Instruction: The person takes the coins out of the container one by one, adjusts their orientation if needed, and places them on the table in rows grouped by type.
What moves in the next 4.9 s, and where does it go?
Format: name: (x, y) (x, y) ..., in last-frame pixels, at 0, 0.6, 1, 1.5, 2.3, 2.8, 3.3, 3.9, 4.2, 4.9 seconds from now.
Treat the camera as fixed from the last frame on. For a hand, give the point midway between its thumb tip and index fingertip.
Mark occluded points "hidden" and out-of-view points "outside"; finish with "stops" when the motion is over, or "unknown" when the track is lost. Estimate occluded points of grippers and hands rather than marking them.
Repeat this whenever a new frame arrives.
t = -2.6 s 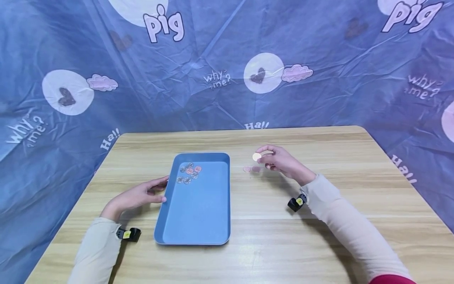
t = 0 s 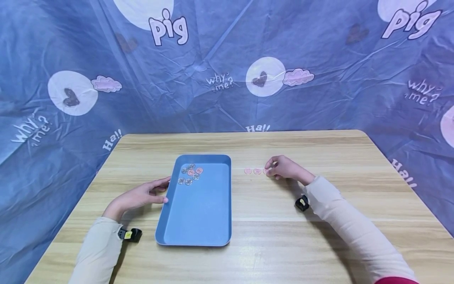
right hand: (272, 173) (272, 167) (258, 165) (231, 158) (198, 155) (187, 160) (187, 171) (188, 180) (189, 183) (191, 184)

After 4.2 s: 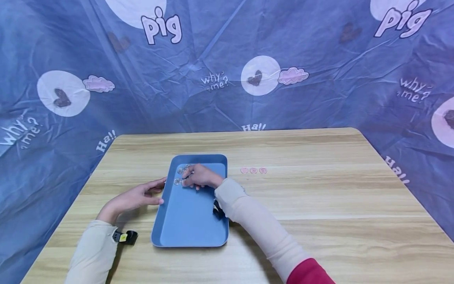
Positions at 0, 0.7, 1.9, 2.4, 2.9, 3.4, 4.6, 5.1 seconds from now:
right hand: (184, 183) (187, 185) (188, 188) (188, 187) (188, 188) (188, 191) (189, 193) (188, 189)

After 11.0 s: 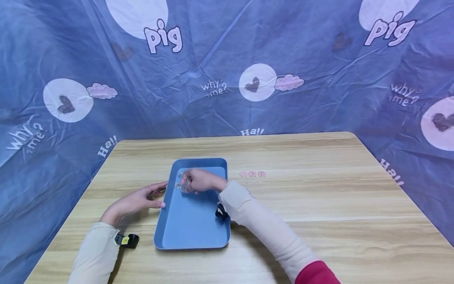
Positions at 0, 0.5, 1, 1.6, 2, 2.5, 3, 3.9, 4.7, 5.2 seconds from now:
silver coin: (184, 189) (180, 180) (183, 174) (211, 172) (227, 170) (240, 178) (247, 182) (246, 189) stops
right hand: (187, 189) (181, 181) (185, 175) (213, 173) (230, 172) (244, 180) (251, 184) (250, 193) (250, 190) (250, 179)

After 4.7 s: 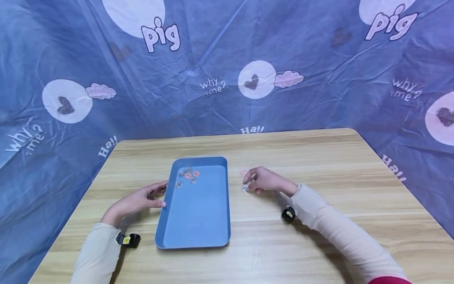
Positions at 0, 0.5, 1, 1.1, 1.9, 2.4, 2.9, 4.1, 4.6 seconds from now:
right hand: (251, 189) (250, 177) (241, 168) (239, 167) (208, 158) (191, 161) (182, 170) (180, 185) (181, 186)

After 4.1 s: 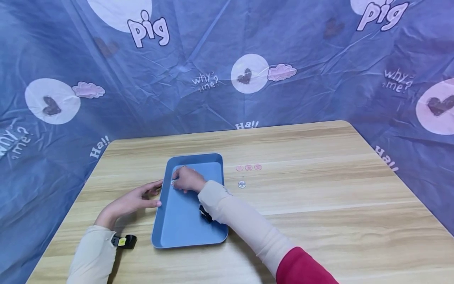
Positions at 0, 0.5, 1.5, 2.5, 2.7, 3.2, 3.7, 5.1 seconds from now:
silver coin: (174, 183) (174, 183) (175, 188) (178, 189) (178, 187) (176, 182) (174, 188) (225, 168)
right hand: (175, 184) (176, 185) (177, 191) (179, 189) (178, 187) (175, 184) (175, 189) (228, 169)

